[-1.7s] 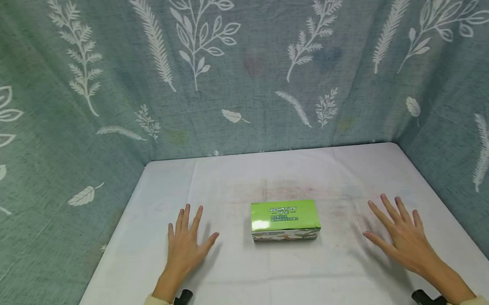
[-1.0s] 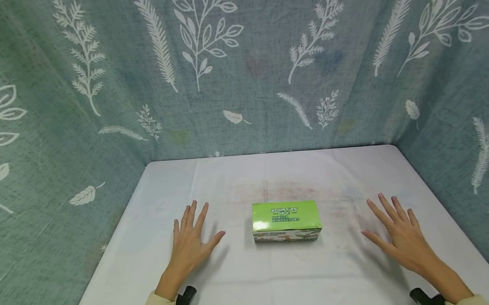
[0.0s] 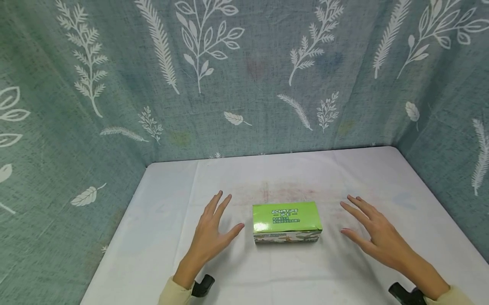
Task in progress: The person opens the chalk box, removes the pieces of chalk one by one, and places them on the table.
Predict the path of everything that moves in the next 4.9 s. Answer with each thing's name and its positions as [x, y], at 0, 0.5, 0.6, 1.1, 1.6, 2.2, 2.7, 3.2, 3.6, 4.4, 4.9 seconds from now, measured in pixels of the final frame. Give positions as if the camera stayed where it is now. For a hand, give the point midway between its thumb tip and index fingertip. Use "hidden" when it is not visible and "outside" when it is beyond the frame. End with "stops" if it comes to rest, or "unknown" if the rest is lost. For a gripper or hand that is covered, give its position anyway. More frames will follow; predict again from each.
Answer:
left hand: [229, 209] [248, 211] [251, 212] [255, 221] [254, 223] [258, 222] [258, 219] [252, 217] [246, 216] [251, 207] [257, 211]
right hand: [331, 217] [313, 216] [309, 215] [296, 222] [294, 222] [296, 220] [296, 220] [298, 218] [302, 213] [299, 211] [294, 213]

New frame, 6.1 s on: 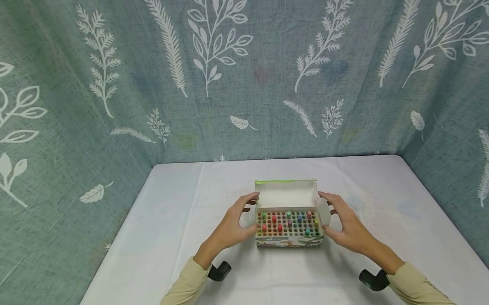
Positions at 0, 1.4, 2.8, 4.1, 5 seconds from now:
yellow chalk stick: [316, 222] [316, 222] hidden [316, 219] [323, 214]
left hand: [249, 208] [248, 221] [255, 218] stops
right hand: [311, 208] [317, 221] [303, 224] [306, 214] [318, 209]

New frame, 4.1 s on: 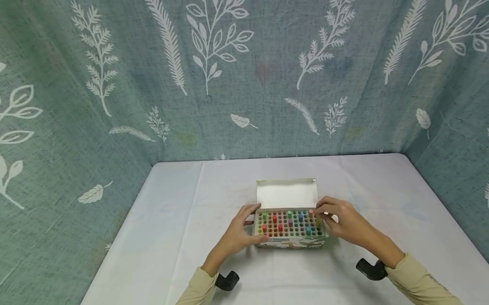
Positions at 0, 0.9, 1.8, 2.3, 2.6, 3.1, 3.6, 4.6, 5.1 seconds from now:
yellow chalk stick: [319, 220] [326, 216] [346, 198] [353, 196] [353, 196] [352, 202] [350, 204] [348, 198] [348, 198]
right hand: [308, 216] [320, 210] [347, 192] [355, 191] [355, 193] [353, 198] [351, 199] [346, 192] [334, 193]

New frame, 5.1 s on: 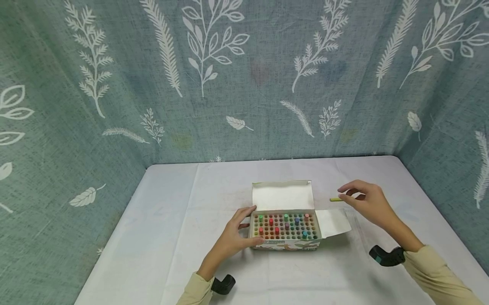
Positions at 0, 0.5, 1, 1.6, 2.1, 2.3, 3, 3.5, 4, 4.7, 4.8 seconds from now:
pink chalk stick: [306, 216] [306, 216] [306, 216] hidden hidden hidden [307, 213] [312, 208] [316, 203] [329, 198] [331, 197]
right hand: [329, 194] [316, 202] [302, 213] [296, 220] [294, 220] [295, 219] [297, 213] [303, 205] [311, 200] [327, 195] [328, 195]

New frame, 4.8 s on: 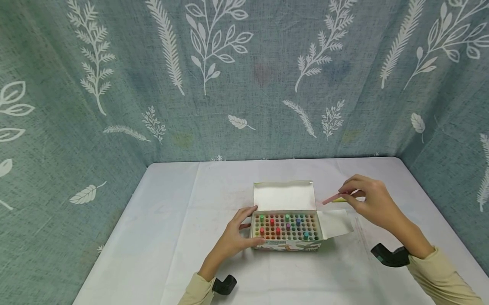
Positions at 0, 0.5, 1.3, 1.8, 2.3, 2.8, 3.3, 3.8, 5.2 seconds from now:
pink chalk stick: [333, 198] [340, 197] [346, 200] [348, 203] [347, 204] stops
right hand: [331, 196] [340, 195] [348, 197] [348, 201] [348, 202] [347, 202] [345, 202] [345, 204] [348, 198]

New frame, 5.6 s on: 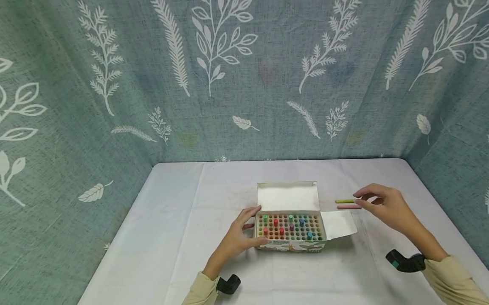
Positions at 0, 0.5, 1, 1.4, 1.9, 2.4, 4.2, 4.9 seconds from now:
light blue chalk stick: [309, 236] [309, 236] [309, 236] [309, 236] [306, 236] [305, 235] [346, 202] [353, 204]
right hand: [345, 199] [330, 206] [309, 224] [297, 235] [295, 236] [296, 235] [349, 197] [357, 199]

